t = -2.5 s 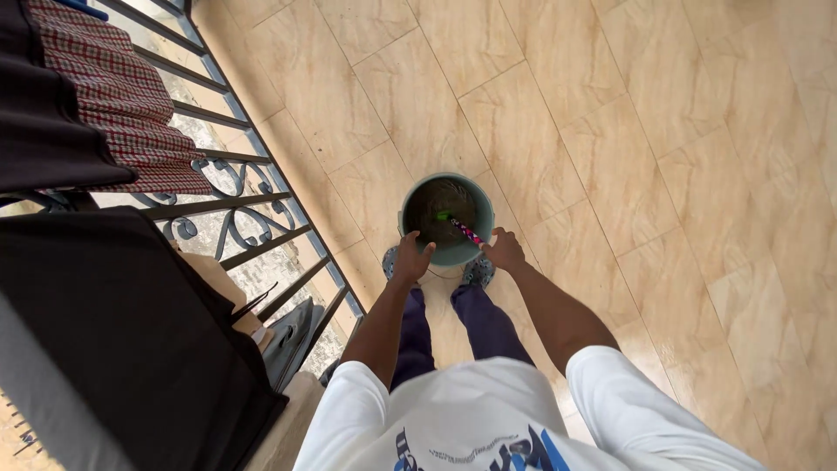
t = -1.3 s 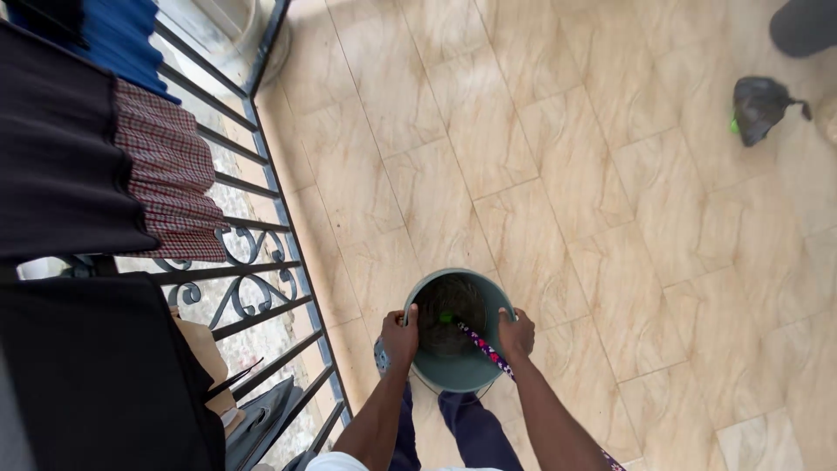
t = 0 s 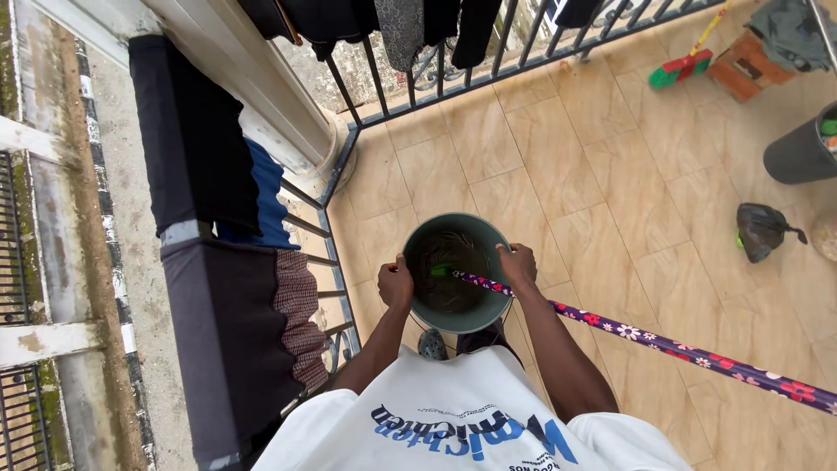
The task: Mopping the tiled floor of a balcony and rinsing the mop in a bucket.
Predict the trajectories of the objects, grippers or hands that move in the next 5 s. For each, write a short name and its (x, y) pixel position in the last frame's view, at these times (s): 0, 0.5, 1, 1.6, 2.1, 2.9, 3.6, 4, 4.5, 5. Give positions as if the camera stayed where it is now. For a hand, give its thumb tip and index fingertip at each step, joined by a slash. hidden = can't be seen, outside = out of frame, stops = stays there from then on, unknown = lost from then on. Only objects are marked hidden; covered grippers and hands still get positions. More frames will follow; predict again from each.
green plastic bucket: (456, 272) (435, 149) (417, 134) (400, 146) (394, 140) (375, 122) stops
string mop with purple floral handle: (560, 309) (548, 207) (513, 194) (492, 202) (464, 184) (459, 171) (424, 121) (416, 142) (408, 115) (417, 144)
left hand: (401, 255)/(400, 268) (386, 187)/(389, 203) (387, 165)/(386, 181) (377, 173)/(376, 186) (386, 176)/(372, 176) (393, 175)/(390, 178) (380, 143)/(379, 146) (384, 147)/(383, 151) stops
right hand: (498, 245)/(507, 248) (469, 162)/(480, 165) (454, 150)/(462, 157) (434, 154)/(442, 160) (423, 163)/(429, 158) (435, 159)/(429, 165) (384, 108)/(381, 121) (387, 136)/(394, 149) (374, 111)/(380, 125) (383, 139)/(392, 151)

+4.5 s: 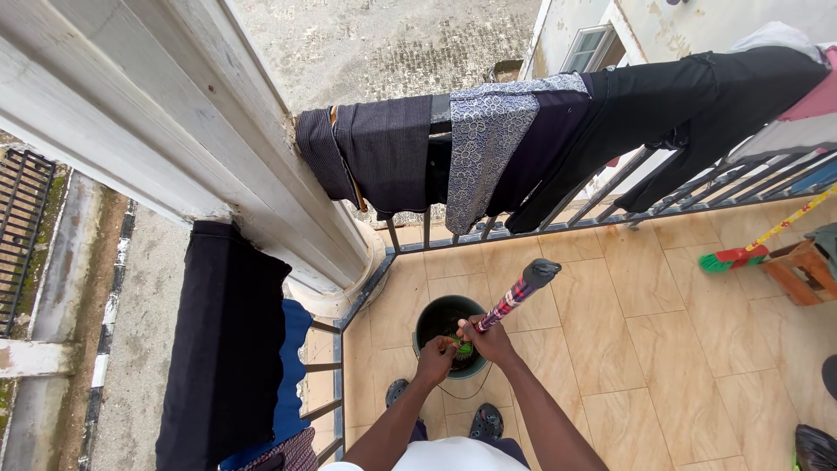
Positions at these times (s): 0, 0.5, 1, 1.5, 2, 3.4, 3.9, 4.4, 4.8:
string mop with purple floral handle: (492, 318) (494, 347) (487, 352) (486, 341) (500, 352) (538, 393) (534, 383) (519, 372) (514, 369)
left hand: (456, 343)/(452, 341) (459, 347)/(456, 346) (456, 344)/(453, 338) (457, 344)/(453, 340) (455, 345)/(451, 342) (470, 364)/(465, 361) (453, 355)/(447, 351) (452, 355)/(440, 338) (453, 344)/(441, 329)
right hand: (460, 321)/(463, 336) (460, 341)/(466, 355) (459, 348)/(466, 360) (456, 342)/(464, 354) (471, 345)/(475, 356) (502, 398)/(499, 403) (485, 365)/(491, 356) (480, 368)/(481, 362) (475, 364)/(475, 359)

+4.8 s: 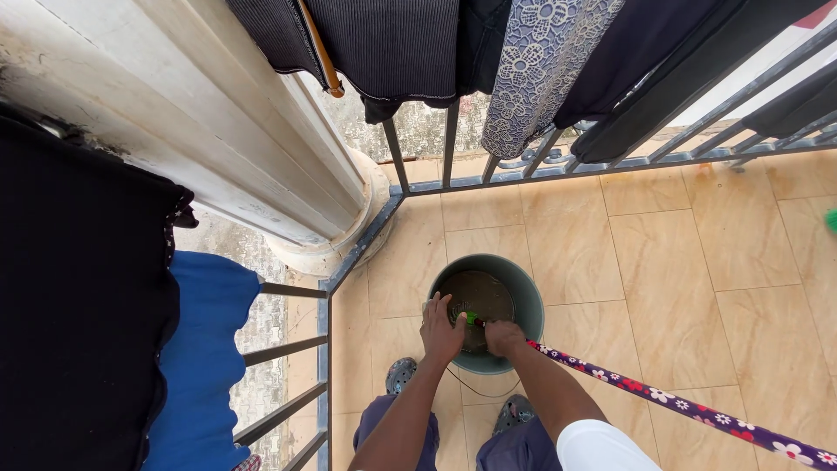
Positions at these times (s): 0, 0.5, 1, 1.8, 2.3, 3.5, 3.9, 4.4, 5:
string mop with purple floral handle: (549, 352) (507, 342) (498, 395) (471, 417) (477, 438) (483, 433) (469, 442) (482, 441) (465, 427)
left hand: (463, 316)/(447, 294) (470, 324)/(462, 316) (454, 339)/(473, 358) (436, 337)/(471, 338) (454, 353)/(487, 362) (455, 353)/(491, 358) (448, 357)/(485, 366) (455, 353)/(489, 364) (443, 345)/(473, 351)
right hand: (493, 341)/(492, 334) (508, 347)/(498, 343) (498, 424)/(499, 397) (499, 357)/(480, 367) (512, 313)/(456, 324) (510, 308)/(483, 324) (503, 316)/(460, 311) (460, 316)/(471, 327) (494, 298)/(473, 311)

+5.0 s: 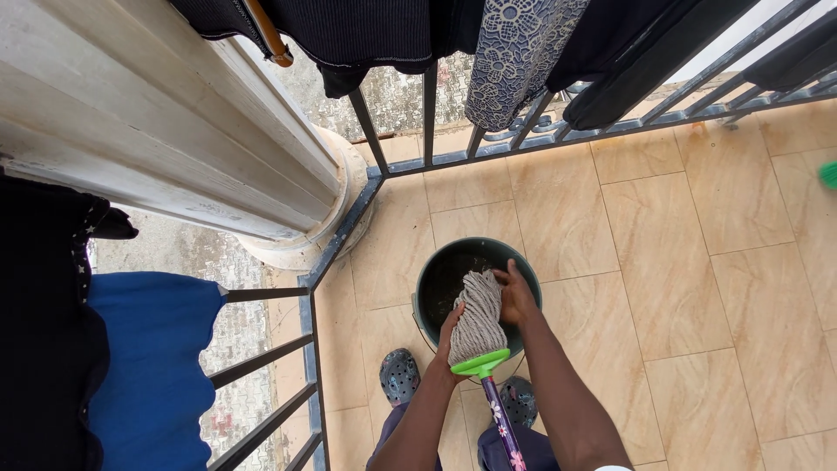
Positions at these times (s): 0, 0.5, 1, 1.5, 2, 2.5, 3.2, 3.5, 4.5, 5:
string mop with purple floral handle: (485, 375) (492, 385) (502, 395) (514, 408) (518, 414) (535, 438) (532, 423) (521, 414) (506, 380) (504, 352)
left hand: (462, 303)/(489, 307) (471, 309)/(500, 317) (493, 321)/(511, 329) (505, 331)/(507, 331) (495, 327)/(527, 327) (505, 340)/(536, 342) (508, 316)/(539, 331) (498, 318)/(530, 335) (473, 287)/(509, 303) (443, 270)/(466, 298)
right hand: (503, 258)/(482, 273) (514, 260)/(478, 265) (475, 286)/(472, 288) (485, 288)/(491, 283) (552, 297)/(508, 310) (582, 257)/(511, 258) (462, 280)/(476, 290) (458, 286)/(480, 271) (489, 242)/(501, 240) (511, 367)/(504, 357)

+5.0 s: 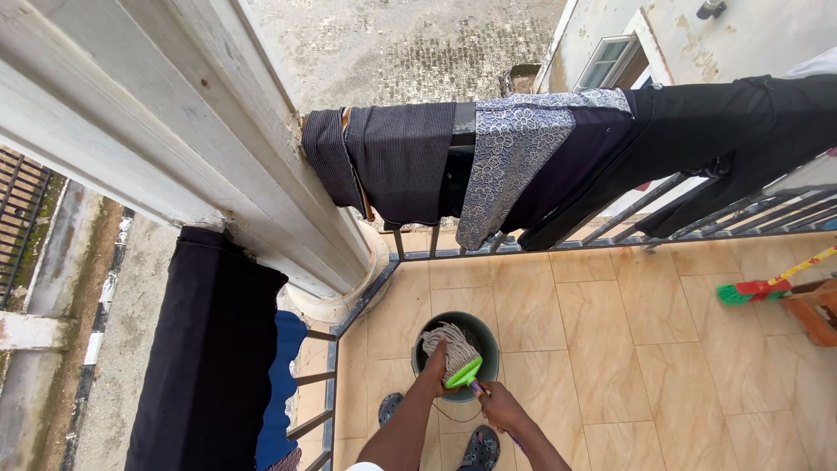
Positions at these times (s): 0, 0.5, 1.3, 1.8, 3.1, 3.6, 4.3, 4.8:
string mop with purple floral handle: (473, 386) (525, 391) (574, 373) (613, 381) outside outside outside outside
left hand: (444, 335)/(455, 354) (481, 382)/(482, 348) (534, 389)/(527, 384) (562, 402)/(552, 396) outside outside outside outside
right hand: (475, 391)/(473, 389) (498, 383)/(499, 372) (575, 383)/(572, 363) (612, 360)/(602, 391) outside outside unknown

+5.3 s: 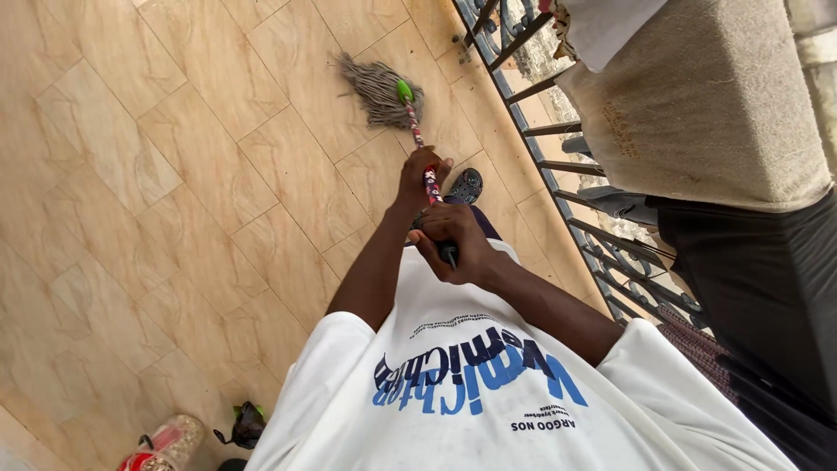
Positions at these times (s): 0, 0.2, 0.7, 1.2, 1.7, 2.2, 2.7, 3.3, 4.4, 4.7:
string mop with purple floral handle: (422, 154) (484, 151) (511, 81) (548, 120) (514, 106) (559, 171) (535, 142) (553, 186) (549, 249) (527, 237)
left hand: (452, 159)/(436, 171) (495, 157)/(481, 171) (516, 90)/(495, 104) (544, 144)/(522, 151) (505, 135)/(485, 136) (542, 192)/(524, 187) (518, 161)/(499, 162) (528, 210)/(512, 203) (527, 250)/(514, 241) (509, 239)/(493, 233)
right hand: (414, 232)/(442, 248) (456, 218)/(485, 232) (513, 143)/(539, 164) (524, 164)/(546, 193) (499, 167)/(517, 198) (517, 192)/(525, 226) (525, 217)/(541, 247) (553, 238)/(557, 270) (535, 284)/(535, 316) (538, 321)/(542, 344)

